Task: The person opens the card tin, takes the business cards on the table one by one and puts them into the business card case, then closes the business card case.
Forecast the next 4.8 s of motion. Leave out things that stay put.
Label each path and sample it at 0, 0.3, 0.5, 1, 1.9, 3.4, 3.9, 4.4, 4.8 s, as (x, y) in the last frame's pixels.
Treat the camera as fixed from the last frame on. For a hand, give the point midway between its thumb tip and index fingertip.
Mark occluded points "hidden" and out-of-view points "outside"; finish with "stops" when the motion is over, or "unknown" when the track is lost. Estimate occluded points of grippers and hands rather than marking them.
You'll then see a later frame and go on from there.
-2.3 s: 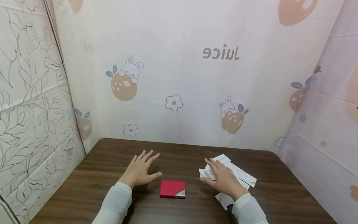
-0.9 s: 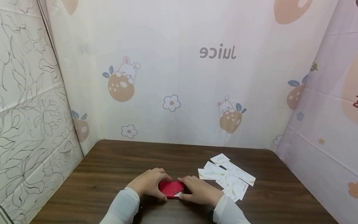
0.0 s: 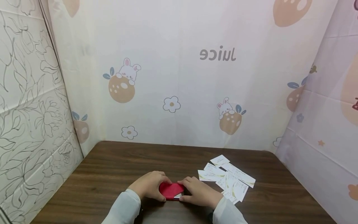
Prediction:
left hand: (174, 194) (174, 194) (174, 193) (173, 191) (169, 182) (168, 173) (169, 173) (167, 176) (167, 178)
right hand: (183, 192) (183, 192) (183, 193) (183, 192) (192, 192) (188, 194) stops

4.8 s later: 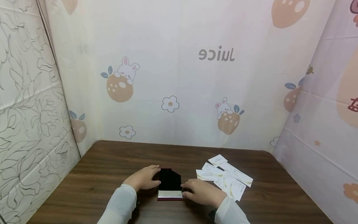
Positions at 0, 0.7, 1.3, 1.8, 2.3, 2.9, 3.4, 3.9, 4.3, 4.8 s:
left hand: (166, 177) (168, 185) stops
right hand: (187, 192) (187, 193) (187, 192) (187, 191) (206, 176) (228, 173) (243, 184) (246, 190) stops

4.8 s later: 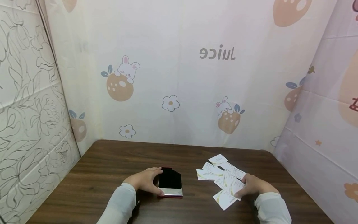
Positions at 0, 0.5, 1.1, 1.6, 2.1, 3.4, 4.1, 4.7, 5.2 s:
white business card: (235, 188) (235, 188) (236, 187) (237, 186) (235, 182) (222, 171) (200, 170) (175, 173) (171, 176)
right hand: (246, 190) (247, 191) (246, 187) (246, 181) (244, 178) (229, 169) (208, 166) (183, 167) (178, 171)

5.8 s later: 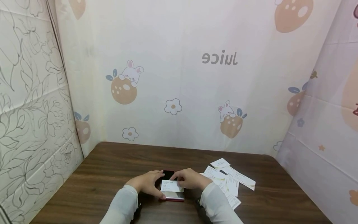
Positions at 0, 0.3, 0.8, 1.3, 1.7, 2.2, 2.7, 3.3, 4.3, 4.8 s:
right hand: (179, 183) (179, 187) (181, 188) (180, 189) (180, 189) (192, 184) (225, 176) (251, 179) (249, 181) (249, 181)

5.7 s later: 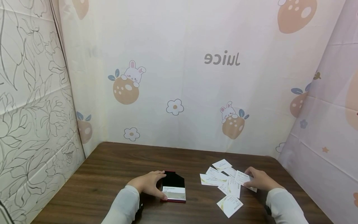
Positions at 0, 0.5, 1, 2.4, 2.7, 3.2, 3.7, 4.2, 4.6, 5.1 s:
white business card: (246, 181) (247, 181) (246, 179) (199, 173) (188, 174) (175, 178) (174, 182) (174, 186) (174, 189) (174, 190)
right hand: (251, 181) (256, 177) (255, 175) (206, 169) (195, 170) (181, 173) (180, 177) (180, 183) (180, 188) (180, 189)

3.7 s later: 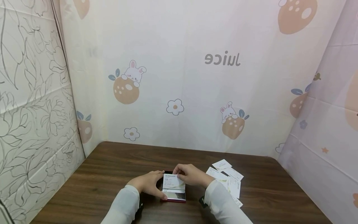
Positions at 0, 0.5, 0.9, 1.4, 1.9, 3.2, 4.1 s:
white business card: (174, 182) (174, 186) (174, 189) stops
white business card: (238, 203) (238, 203) (238, 203) (238, 203) (238, 203) (238, 203) (229, 206)
right hand: (180, 177) (180, 183) (180, 188) (180, 189) (180, 190) (213, 185) (231, 204)

